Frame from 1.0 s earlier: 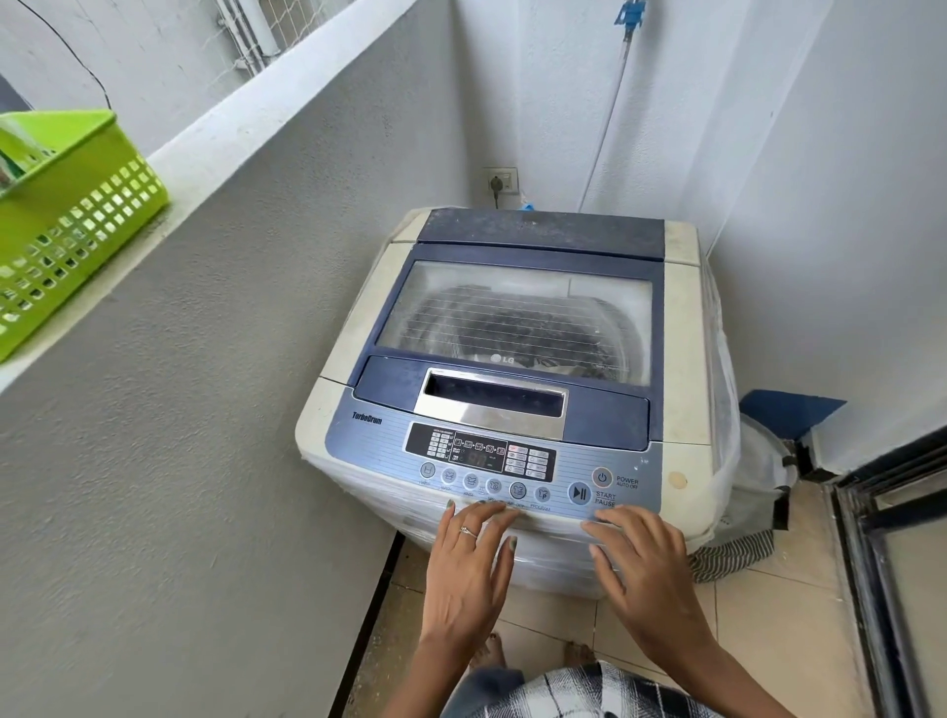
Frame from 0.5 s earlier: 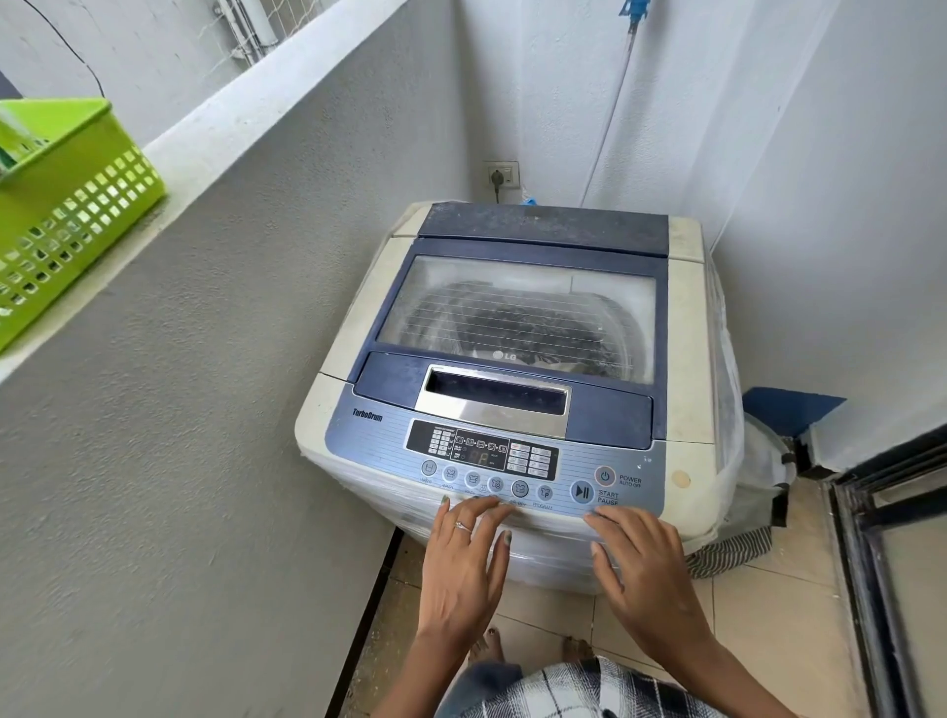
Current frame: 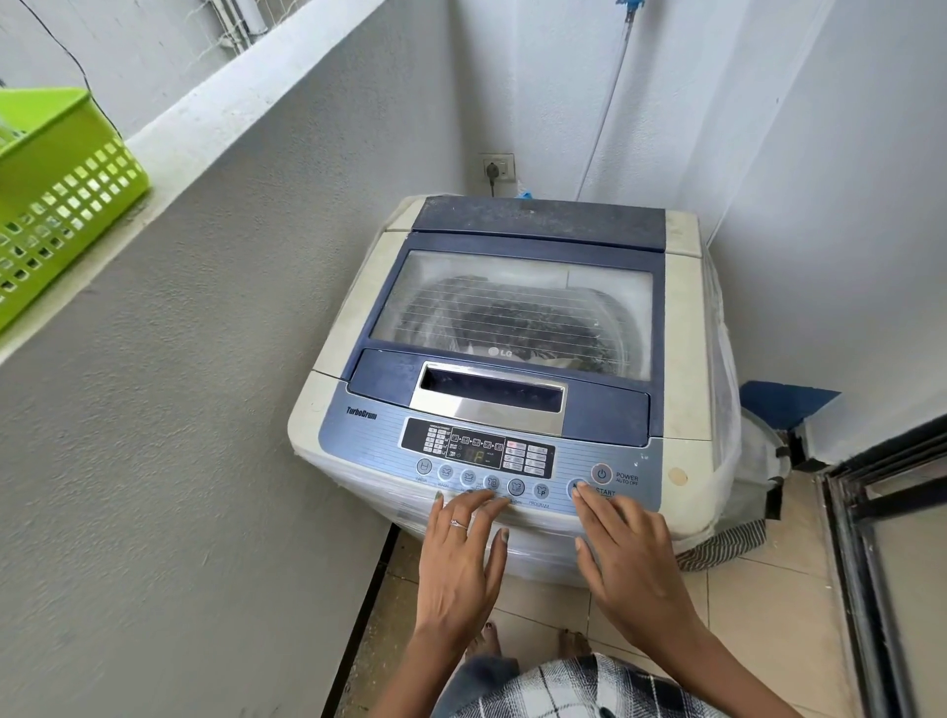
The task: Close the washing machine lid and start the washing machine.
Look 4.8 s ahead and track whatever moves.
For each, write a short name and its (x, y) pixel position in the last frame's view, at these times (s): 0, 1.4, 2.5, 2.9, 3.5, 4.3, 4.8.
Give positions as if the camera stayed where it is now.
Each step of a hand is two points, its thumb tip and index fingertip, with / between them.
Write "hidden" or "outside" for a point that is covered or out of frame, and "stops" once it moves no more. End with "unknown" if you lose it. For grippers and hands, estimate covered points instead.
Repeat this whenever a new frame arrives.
left hand: (501, 530)/(508, 502) (496, 539)/(500, 504) (415, 462)/(415, 433) (383, 420)/(410, 399) (399, 408)/(436, 396) (405, 409)/(437, 396) (407, 407)/(436, 392)
right hand: (583, 540)/(577, 498) (590, 594)/(578, 515) (560, 499)/(547, 470) (559, 485)/(548, 453) (556, 479)/(545, 447) stops

